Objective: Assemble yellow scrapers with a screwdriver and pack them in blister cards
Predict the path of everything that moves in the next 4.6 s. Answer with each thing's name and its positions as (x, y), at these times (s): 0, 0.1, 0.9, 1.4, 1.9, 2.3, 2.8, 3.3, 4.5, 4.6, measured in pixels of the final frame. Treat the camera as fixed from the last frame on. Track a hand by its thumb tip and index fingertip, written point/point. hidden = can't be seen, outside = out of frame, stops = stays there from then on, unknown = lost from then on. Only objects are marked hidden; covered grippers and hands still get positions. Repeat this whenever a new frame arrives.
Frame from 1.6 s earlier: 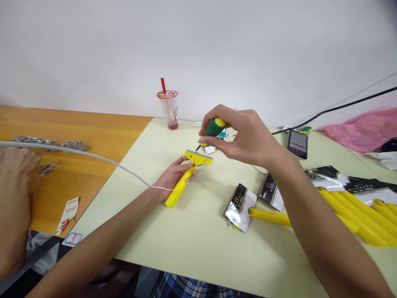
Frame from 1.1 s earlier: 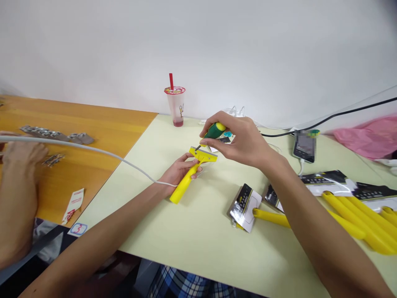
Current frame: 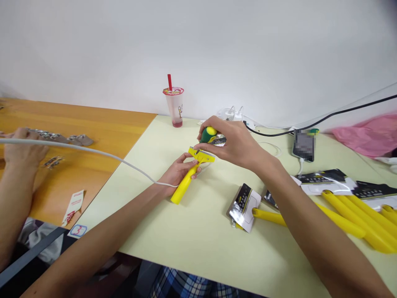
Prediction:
yellow scraper: (192, 172) (192, 172) (190, 170) (186, 165) (176, 158) (182, 162) (180, 153) (175, 135) (183, 161) (183, 162)
green and yellow screwdriver: (207, 136) (207, 136) (203, 136) (192, 131) (180, 129) (186, 124) (196, 107) (199, 84) (193, 125) (194, 126)
left hand: (200, 162)/(195, 157) (200, 162)/(194, 157) (198, 158)/(191, 155) (192, 152)/(186, 151) (175, 139)/(182, 138) (187, 147)/(191, 146) (178, 153)/(183, 133) (174, 142)/(174, 110) (191, 161)/(184, 145) (192, 163)/(186, 146)
right hand: (197, 145)/(201, 137) (196, 146)/(201, 137) (198, 142)/(195, 135) (188, 134)/(187, 129) (179, 132)/(173, 125) (178, 126)/(179, 117) (185, 108)/(185, 95) (191, 84)/(189, 67) (188, 128)/(188, 126) (184, 127)/(190, 125)

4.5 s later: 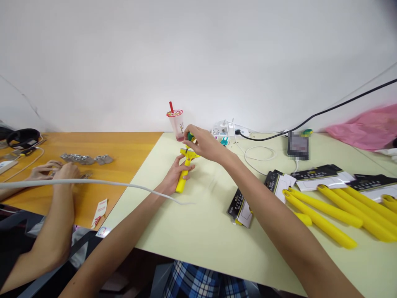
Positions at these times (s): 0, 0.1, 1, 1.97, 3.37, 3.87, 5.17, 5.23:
yellow scraper: (185, 168) (186, 169) (185, 169) (187, 170) (175, 181) (190, 160) (185, 103) (185, 106)
green and yellow screwdriver: (190, 138) (191, 139) (190, 139) (189, 138) (217, 197) (220, 168) (207, 152) (208, 153)
left hand: (192, 167)/(186, 155) (193, 169)/(188, 156) (191, 169)/(186, 155) (193, 170)/(188, 156) (175, 193)/(180, 166) (189, 176)/(197, 153) (195, 101)/(195, 89) (197, 102)/(197, 92)
right hand: (186, 140)/(186, 139) (183, 140)/(187, 138) (187, 143)/(185, 138) (183, 140)/(180, 131) (216, 207)/(216, 195) (219, 173)/(220, 168) (213, 157)/(212, 155) (215, 157)/(213, 155)

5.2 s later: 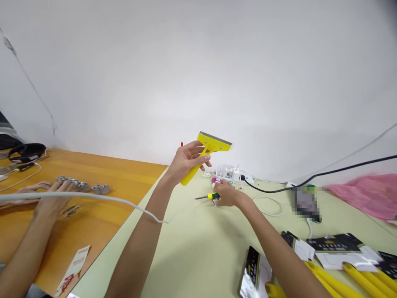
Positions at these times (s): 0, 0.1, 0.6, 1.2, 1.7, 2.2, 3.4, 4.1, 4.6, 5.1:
yellow scraper: (203, 156) (203, 158) (198, 159) (181, 156) (183, 159) (184, 149) (195, 153) stops
green and yellow screwdriver: (212, 196) (213, 197) (217, 195) (212, 193) (213, 200) (215, 177) (225, 166) (230, 162) (229, 164) (225, 166)
black and white blister card: (220, 204) (220, 204) (228, 208) (228, 210) (227, 215) (213, 195) (215, 192) (218, 187) (216, 188) (215, 191)
left hand: (214, 158)/(213, 145) (215, 159)/(214, 148) (209, 153)/(210, 149) (182, 146)/(187, 140) (186, 147)/(188, 152) (182, 136)/(183, 138) (194, 138)/(195, 141) (192, 135)/(192, 138) (193, 134)/(194, 139) (194, 136)/(195, 140)
right hand: (218, 204)/(218, 200) (220, 203)/(219, 201) (218, 206)/(225, 200) (222, 200)/(218, 193) (224, 217)/(222, 206) (212, 190)/(221, 186) (207, 183)/(224, 178) (210, 179)/(229, 173) (211, 177)/(228, 172) (209, 185)/(224, 176)

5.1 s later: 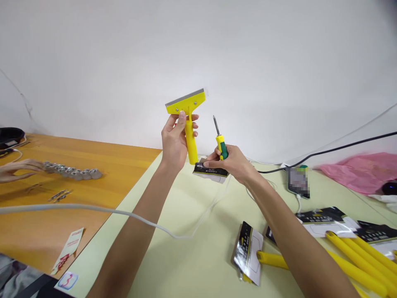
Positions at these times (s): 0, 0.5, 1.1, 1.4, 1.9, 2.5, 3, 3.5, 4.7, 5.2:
yellow scraper: (189, 127) (190, 128) (195, 135) (199, 135) (201, 140) (205, 152) (201, 141) (196, 134) (167, 115) (167, 118)
green and yellow screwdriver: (221, 145) (222, 144) (220, 147) (221, 146) (228, 142) (223, 147) (208, 182) (213, 176) (265, 126) (270, 125)
black and white blister card: (210, 171) (209, 171) (207, 174) (208, 173) (212, 175) (211, 209) (216, 215) (217, 212) (221, 138) (223, 139)
left hand: (186, 108)/(188, 115) (188, 108)/(188, 116) (195, 118)/(194, 124) (200, 121)/(199, 125) (205, 130)/(201, 128) (208, 139)/(198, 135) (201, 132)/(187, 126) (193, 123)/(179, 119) (158, 103)/(142, 106) (157, 105)/(144, 107)
right hand: (204, 166)/(220, 156) (203, 165)/(219, 156) (207, 168)/(217, 157) (209, 168)/(217, 159) (208, 161)/(224, 153) (203, 156)/(216, 154) (215, 208)/(216, 193) (218, 201)/(219, 191) (236, 137)/(252, 138) (239, 136)/(254, 137)

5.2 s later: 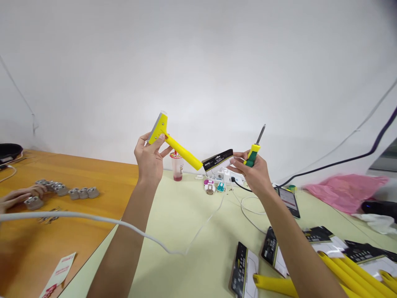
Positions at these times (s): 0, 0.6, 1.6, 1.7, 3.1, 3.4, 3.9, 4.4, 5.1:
yellow scraper: (173, 144) (175, 147) (184, 146) (185, 146) (214, 178) (201, 174) (204, 176) (218, 171) (217, 167)
green and yellow screwdriver: (254, 152) (253, 153) (243, 155) (243, 156) (249, 155) (234, 158) (220, 171) (234, 161) (233, 164)
black and white blister card: (218, 161) (218, 165) (205, 168) (205, 168) (209, 160) (205, 154) (205, 152) (208, 158) (211, 155)
left hand: (166, 135)/(155, 135) (169, 136)/(159, 137) (181, 137)/(167, 137) (183, 138)/(170, 138) (212, 165)/(210, 155) (203, 152)/(197, 141) (199, 148)/(193, 140) (197, 140)/(209, 152) (214, 163)/(212, 147)
right hand: (231, 160)/(244, 161) (231, 162)/(244, 163) (218, 162)/(234, 166) (218, 163)/(234, 166) (223, 159)/(238, 165) (214, 166)/(221, 166) (207, 173)/(213, 174) (209, 168)/(223, 170) (207, 171)/(225, 173)

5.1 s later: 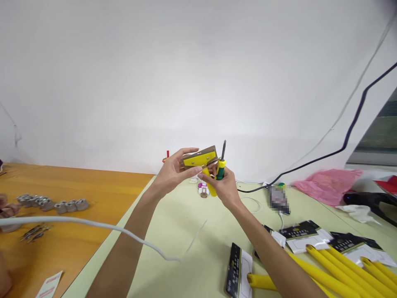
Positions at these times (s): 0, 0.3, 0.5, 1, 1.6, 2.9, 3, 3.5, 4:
yellow scraper: (206, 171) (202, 177) (200, 177) (204, 173) (204, 172) outside (253, 295) outside outside
green and yellow screwdriver: (221, 167) (216, 166) (217, 166) (217, 168) (219, 167) (268, 294) (260, 286) (337, 288) outside
black and white blister card: (200, 160) (192, 157) (191, 157) (192, 164) (197, 166) (239, 290) (233, 280) (232, 279) (243, 265)
left hand: (202, 167)/(201, 152) (187, 151)/(187, 154) (185, 150)/(185, 151) (188, 150)/(198, 151) (205, 164)/(209, 156) (160, 195)/(154, 203) (145, 257)/(132, 271) outside/(291, 297) outside
right hand: (197, 175)/(215, 176) (198, 173)/(210, 177) (198, 177)/(210, 176) (198, 175)/(205, 159) (199, 175)/(211, 169) outside/(262, 289) outside/(255, 280) (320, 286)/(325, 272) outside

